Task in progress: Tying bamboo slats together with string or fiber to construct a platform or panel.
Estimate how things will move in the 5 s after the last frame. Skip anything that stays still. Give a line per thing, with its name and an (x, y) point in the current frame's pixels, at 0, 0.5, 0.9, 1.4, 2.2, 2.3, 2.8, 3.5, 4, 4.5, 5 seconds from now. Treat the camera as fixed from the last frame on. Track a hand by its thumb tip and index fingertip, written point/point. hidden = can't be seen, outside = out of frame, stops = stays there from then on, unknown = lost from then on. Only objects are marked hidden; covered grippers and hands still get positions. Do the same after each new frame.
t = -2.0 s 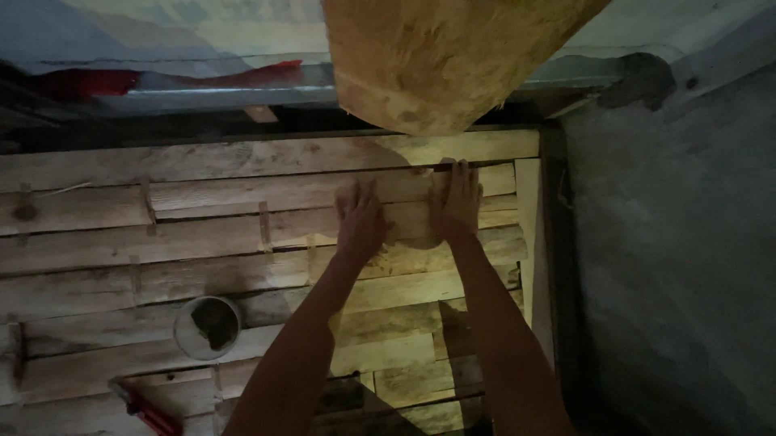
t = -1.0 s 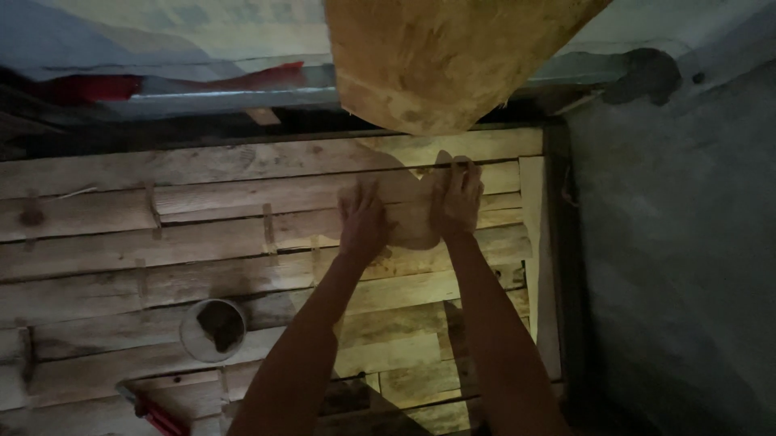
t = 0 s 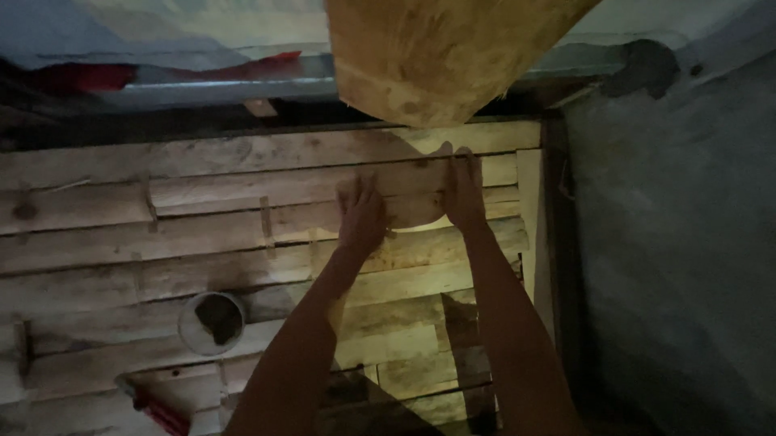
thin tan binding strip: hidden hidden hidden hidden hidden hidden (386, 257) (299, 315) (240, 321) (212, 336) (223, 320)
left hand: (393, 217)/(381, 198) (393, 217)/(380, 197) (395, 221)/(380, 201) (394, 220)/(380, 199) (396, 221)/(384, 207) (394, 218)/(383, 207) (373, 237)/(371, 235) (292, 330)/(294, 319) (216, 349)/(232, 343) (211, 341)/(223, 342) (211, 337)/(225, 346)
right hand: (437, 194)/(451, 156) (437, 187)/(456, 155) (443, 192)/(455, 157) (409, 198)/(431, 164) (429, 203)/(436, 169) (429, 199)/(436, 169) (389, 240)/(393, 221) (291, 293)/(302, 284) (263, 300)/(265, 289) (208, 353)/(224, 326) (221, 312)/(244, 296)

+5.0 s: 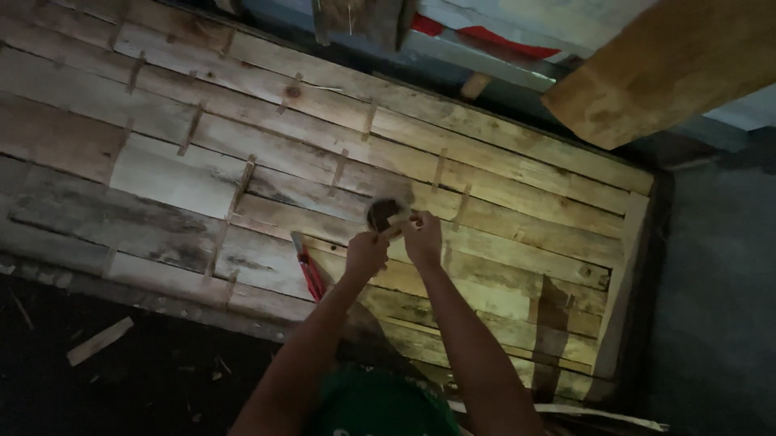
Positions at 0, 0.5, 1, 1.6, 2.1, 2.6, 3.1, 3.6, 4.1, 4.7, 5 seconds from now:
thin tan binding strip: (395, 228) (385, 228) (383, 229) (385, 242) (383, 248) (377, 251) (375, 259) (393, 258) (448, 264) (551, 262) (568, 253)
left hand: (385, 236)/(386, 249) (382, 231)/(380, 252) (387, 229)/(386, 248) (381, 247)/(379, 260) (375, 259)/(373, 267) (363, 267)/(360, 272) (359, 280)/(356, 283) (370, 282)/(367, 286) (428, 280)/(421, 290) (538, 280)/(534, 280) (561, 278)/(552, 276)
right hand: (400, 220)/(413, 217) (383, 227)/(419, 215) (383, 228)/(416, 217) (388, 225)/(424, 213) (399, 216)/(423, 210) (396, 218)/(421, 210) (400, 215)/(403, 223) (424, 221)/(425, 227) (490, 235)/(486, 237) (579, 220)/(578, 228) (583, 212)/(586, 216)

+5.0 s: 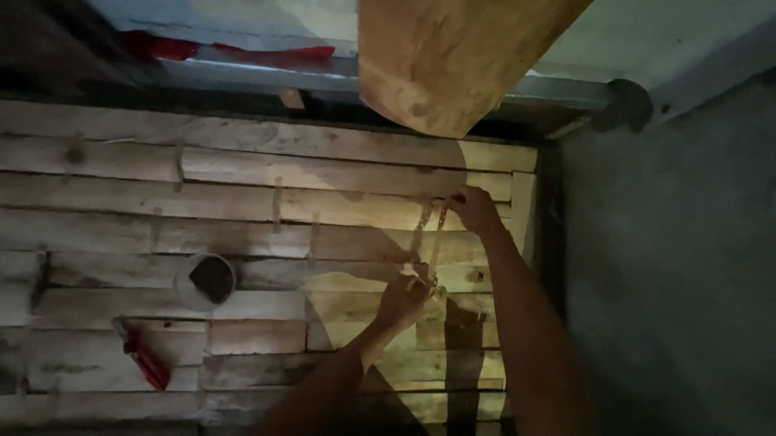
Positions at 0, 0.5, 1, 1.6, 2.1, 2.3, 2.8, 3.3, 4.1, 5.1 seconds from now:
thin tan binding strip: (435, 252) (435, 239) (435, 239) (435, 228) (434, 225) stops
left hand: (426, 286)/(421, 284) (417, 197)/(419, 179) (414, 190)/(426, 166) (407, 191)/(420, 166) (408, 190)/(422, 165) (408, 192)/(422, 164) (404, 194)/(424, 162) (408, 191)/(431, 169) (406, 193)/(426, 172) (404, 191)/(425, 171)
right hand: (445, 201)/(453, 202) (452, 188)/(454, 185) (450, 188)/(453, 189) (442, 170)/(442, 166) (433, 163)/(438, 159) (431, 162)/(437, 160) (431, 160)/(437, 162) (429, 160)/(435, 161) (440, 161)/(446, 160) (432, 158)/(443, 170)

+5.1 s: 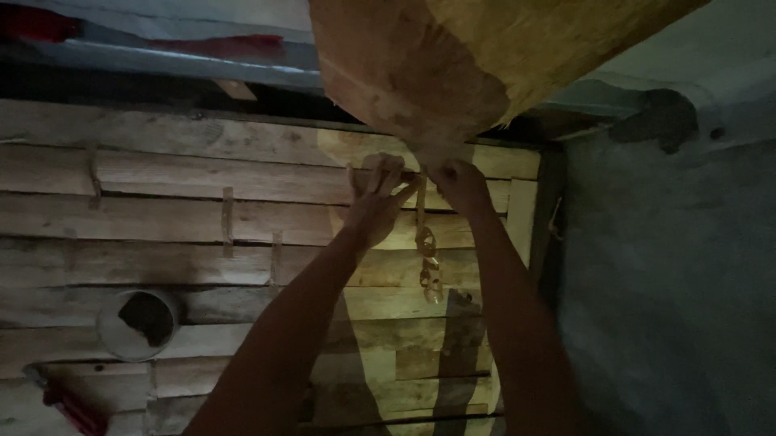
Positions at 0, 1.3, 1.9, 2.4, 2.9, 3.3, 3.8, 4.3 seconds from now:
left hand: (392, 204)/(418, 183) (408, 209)/(425, 175) (405, 251)/(425, 184) (406, 238)/(425, 183) stops
right hand: (428, 168)/(439, 182) (428, 190)/(440, 183) (428, 196)/(441, 189) (432, 194)/(444, 190) (429, 192)/(441, 185) (422, 209)/(438, 189) (421, 217)/(436, 180) (424, 219)/(436, 186)

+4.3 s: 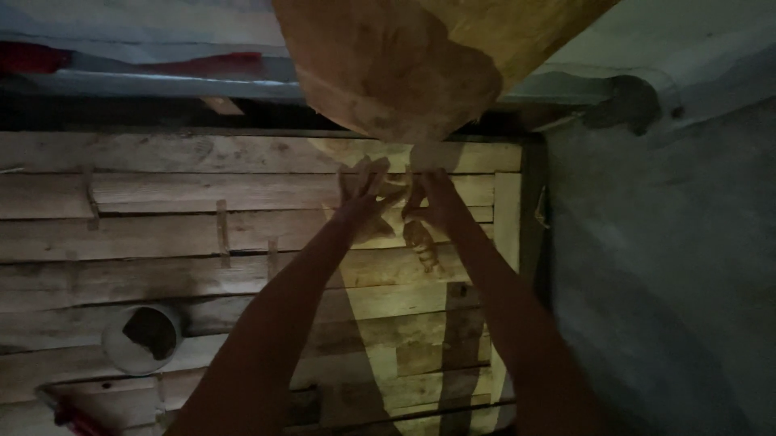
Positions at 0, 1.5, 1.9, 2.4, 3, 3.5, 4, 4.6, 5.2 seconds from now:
thin tan binding strip: (417, 234) (418, 235) (419, 237) (425, 247) (429, 255) (417, 273) (405, 288) (414, 309) (414, 309)
left hand: (392, 241)/(404, 195) (394, 241)/(409, 193) (401, 242)/(397, 220) (427, 245)/(405, 251) (422, 245)/(410, 249) (461, 285)/(449, 287) (405, 287)/(403, 263) (405, 290)/(407, 267) (401, 292)/(412, 278)
right hand: (404, 219)/(412, 187) (405, 225)/(416, 215) (405, 220)/(415, 211) (405, 224)/(424, 176) (406, 224)/(418, 182) (400, 196)/(398, 181) (405, 219)/(415, 186) (419, 229)/(419, 221) (473, 253)/(489, 250)

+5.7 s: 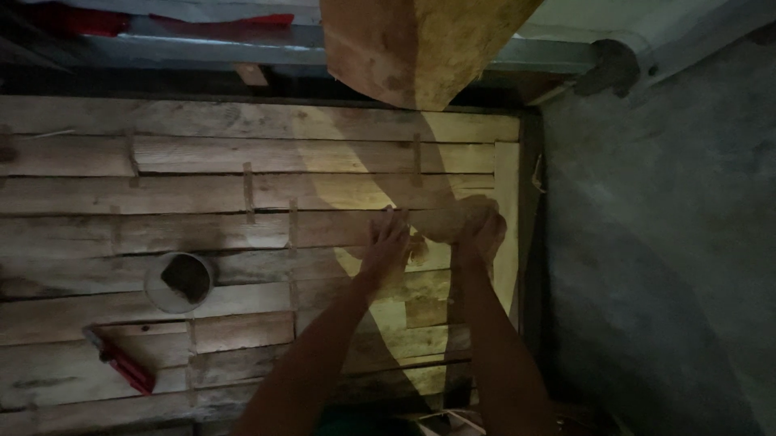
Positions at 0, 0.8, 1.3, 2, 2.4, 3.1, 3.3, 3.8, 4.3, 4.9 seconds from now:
thin tan binding strip: (417, 247) (417, 247) (417, 247) (372, 262) (326, 276) (158, 326) (117, 333) (75, 339) (89, 316) (106, 326)
left hand: (407, 253)/(407, 228) (407, 247)/(407, 241) (406, 259)/(407, 243) (391, 253)/(393, 239) (346, 255)/(346, 256) (236, 292)/(239, 287) (209, 296)/(214, 293) (179, 292)/(201, 307) (184, 284)/(201, 303) (198, 309)/(202, 317)
right hand: (469, 215)/(492, 208) (462, 225)/(487, 202) (464, 218)/(489, 204) (429, 222)/(440, 205) (345, 257)/(341, 243) (234, 279)/(240, 267) (212, 279)/(224, 274) (170, 277)/(179, 239) (175, 279)/(198, 221) (178, 266)/(216, 216)

